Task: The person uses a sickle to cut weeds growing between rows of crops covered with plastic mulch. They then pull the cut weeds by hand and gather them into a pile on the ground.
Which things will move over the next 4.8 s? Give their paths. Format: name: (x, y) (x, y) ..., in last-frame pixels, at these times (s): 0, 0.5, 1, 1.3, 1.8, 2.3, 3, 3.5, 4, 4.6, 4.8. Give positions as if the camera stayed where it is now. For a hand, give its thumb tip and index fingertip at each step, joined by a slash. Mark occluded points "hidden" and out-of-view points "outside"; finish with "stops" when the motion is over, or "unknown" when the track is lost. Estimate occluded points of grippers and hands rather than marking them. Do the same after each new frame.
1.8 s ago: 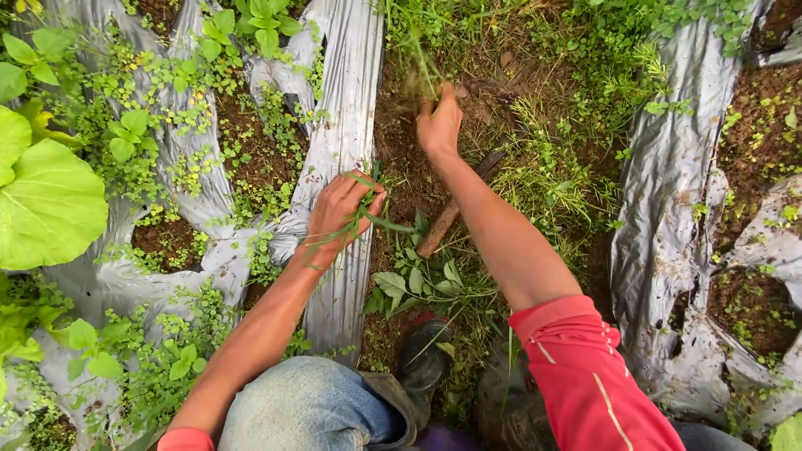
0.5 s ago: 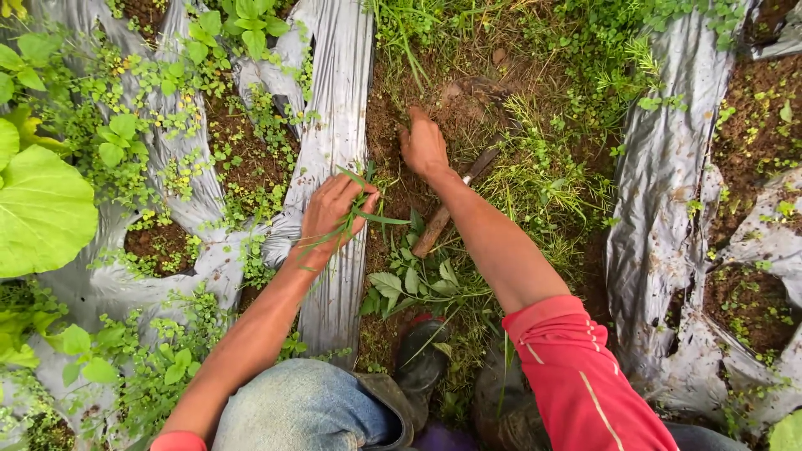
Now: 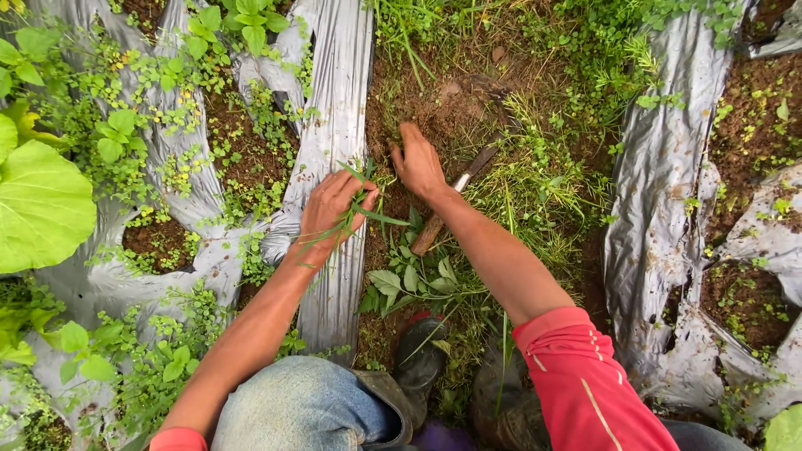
bunch of long grass blades: (355, 208) (354, 209) (353, 207) (355, 205) (356, 203) (355, 203) (357, 203) (374, 174) (420, 243) (453, 290) (458, 283)
left hand: (374, 192)/(371, 189) (373, 192)/(371, 191) (375, 192)/(372, 191) (374, 192)/(372, 191) (374, 191)/(373, 189) (374, 189)/(372, 187) (376, 190)/(372, 188) (395, 197)/(391, 182) (443, 294)/(429, 275) (479, 329)/(483, 321) (483, 319)/(490, 303)
right hand: (397, 147)/(397, 133) (402, 139)/(398, 129) (418, 143)/(424, 126) (424, 157)/(419, 138) (425, 154)/(424, 132) (451, 135)/(454, 129) (420, 143)/(413, 119) (457, 174)/(452, 146) (515, 307)/(522, 299) (477, 347)/(476, 273) (477, 318)/(473, 289)

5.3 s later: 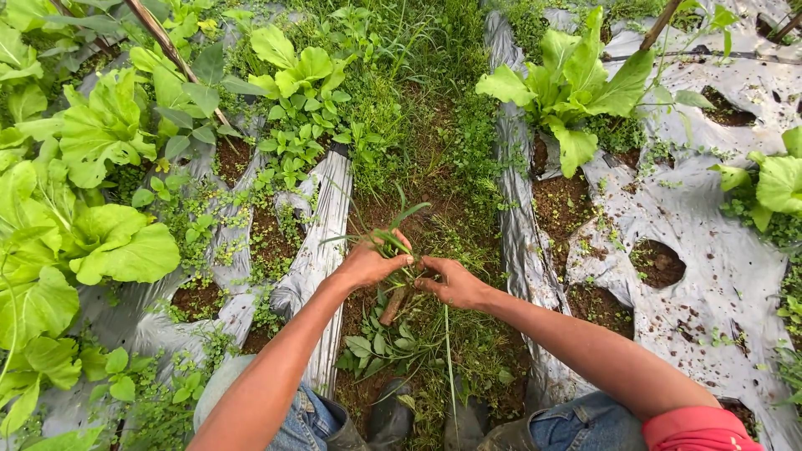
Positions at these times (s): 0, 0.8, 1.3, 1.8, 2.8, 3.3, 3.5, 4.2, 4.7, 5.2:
bunch of long grass blades: (390, 244) (398, 255) (397, 258) (397, 258) (397, 258) (396, 258) (396, 257) (398, 246) (407, 244) (404, 242)
left hand: (412, 263)/(408, 251) (400, 271)/(400, 241) (403, 270)/(402, 243) (402, 272)/(402, 242) (405, 272)/(405, 244) (403, 270)/(406, 241) (401, 271)/(404, 243) (412, 253)/(404, 242) (419, 260)/(412, 244) (424, 251)/(408, 236)
right hand: (417, 284)/(414, 278) (418, 275)/(418, 269) (418, 272)/(418, 267) (418, 275)/(418, 270) (414, 273)/(413, 267) (416, 274)/(415, 268) (417, 275)/(417, 270) (423, 262)/(422, 259) (432, 274)/(426, 273) (432, 265)/(430, 267)

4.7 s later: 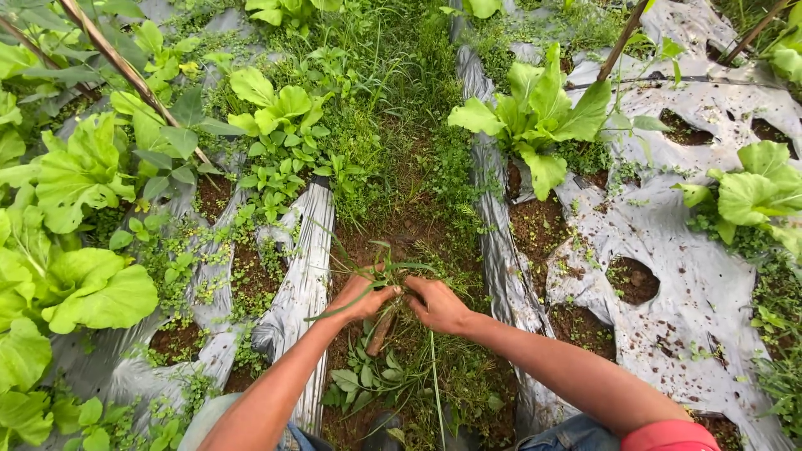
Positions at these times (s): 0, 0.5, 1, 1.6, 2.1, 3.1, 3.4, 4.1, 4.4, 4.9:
bunch of long grass blades: (386, 276) (382, 273) (392, 282) (405, 289) (403, 296) (401, 291) (401, 292) (398, 301) stops
left hand: (398, 291)/(391, 275) (402, 282)/(387, 267) (405, 307)/(395, 312) (404, 302)/(404, 285) (401, 306)/(403, 297) (406, 292)/(403, 291) (405, 296)/(402, 294) (396, 307)/(405, 293) (395, 311)/(405, 295) (400, 309)/(404, 301)
right hand: (412, 304)/(406, 303) (411, 295)/(409, 297) (430, 300)/(430, 299) (415, 289)/(411, 289) (418, 294)/(418, 296) (415, 284)/(416, 288) (416, 291)/(415, 289) (420, 306)/(414, 303) (418, 306)/(417, 304) (415, 301)/(413, 300)

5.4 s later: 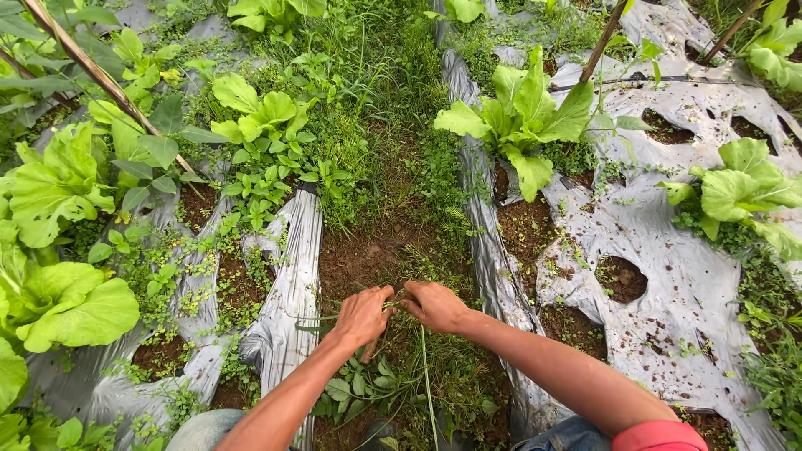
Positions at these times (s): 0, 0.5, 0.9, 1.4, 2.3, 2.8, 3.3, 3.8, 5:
sickle with wooden handle: (370, 348) (370, 348) (370, 348) (370, 348) (382, 292) (416, 275) (414, 293) (403, 322) (402, 310)
bunch of long grass blades: (388, 303) (391, 301) (393, 302) (388, 304) (352, 311) (347, 320) (365, 305) (365, 305) (367, 313)
left hand: (388, 312)/(393, 299) (393, 310)/(397, 300) (391, 312)/(398, 297) (393, 319)/(392, 315) (356, 317)/(342, 309) (352, 326)/(340, 319) (374, 311)/(351, 304) (372, 323)/(366, 324) (372, 332)/(370, 332)
right hand: (408, 306)/(410, 304) (408, 304)/(406, 299) (412, 307)/(412, 308) (412, 301)/(408, 298) (374, 317)/(390, 323) (413, 299)/(422, 307) (406, 326)/(415, 317) (401, 353)/(411, 344) (391, 339)/(403, 333)

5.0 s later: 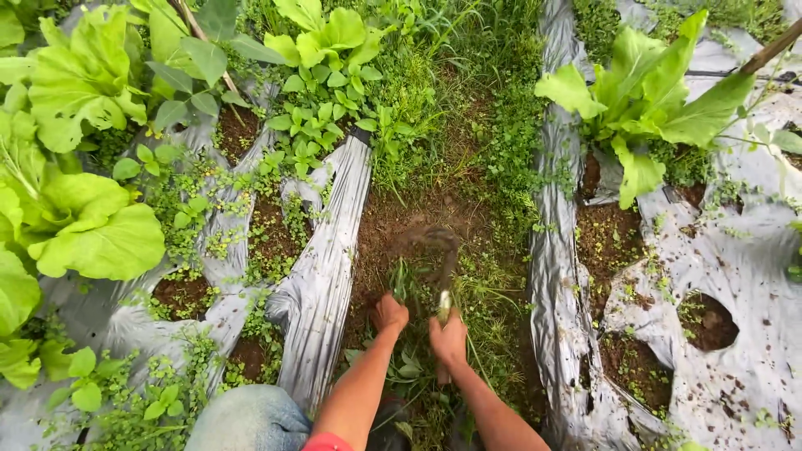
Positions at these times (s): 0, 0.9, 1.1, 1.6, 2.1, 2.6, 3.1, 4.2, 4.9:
sickle with wooden handle: (445, 296) (475, 275) (482, 267) (483, 302) (462, 268) (439, 294) stops
pile of cut weeds: (445, 323) (446, 314) (456, 314) (448, 336) (439, 338) (446, 338) stops
left hand: (402, 304)/(398, 303) (465, 332)/(427, 306) (473, 335)/(431, 300) (415, 321)/(412, 303) (429, 323)/(411, 303) (463, 247)/(466, 233) (517, 257)/(520, 250) (476, 237)/(481, 233) (486, 246)/(487, 244)
right hand: (425, 321)/(437, 316) (463, 306)/(477, 298) (486, 296)/(499, 278) (490, 322)/(500, 322) (469, 321)/(488, 299) (521, 279)/(526, 277) (620, 232)/(618, 235) (545, 211)/(542, 209) (600, 227)/(601, 225)

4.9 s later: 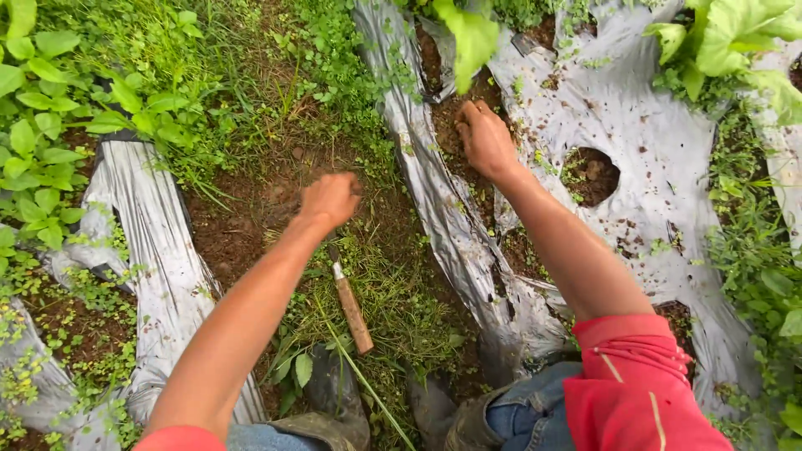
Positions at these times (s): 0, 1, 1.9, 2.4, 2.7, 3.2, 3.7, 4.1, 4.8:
left hand: (356, 200)/(357, 196) (374, 187)/(382, 180) (362, 182)/(377, 177) (368, 183)/(376, 177) (363, 185)/(375, 179) (366, 186)/(376, 179) (366, 184)/(377, 178) (365, 183)/(377, 179) (447, 171)/(454, 133)
right hand: (461, 126)/(461, 123) (445, 147)/(436, 147) (495, 132)/(488, 134) (481, 154)/(499, 141) (501, 136)/(490, 140) (506, 153)/(494, 146) (495, 145)/(488, 145) (536, 90)/(532, 76) (578, 72)/(579, 65)

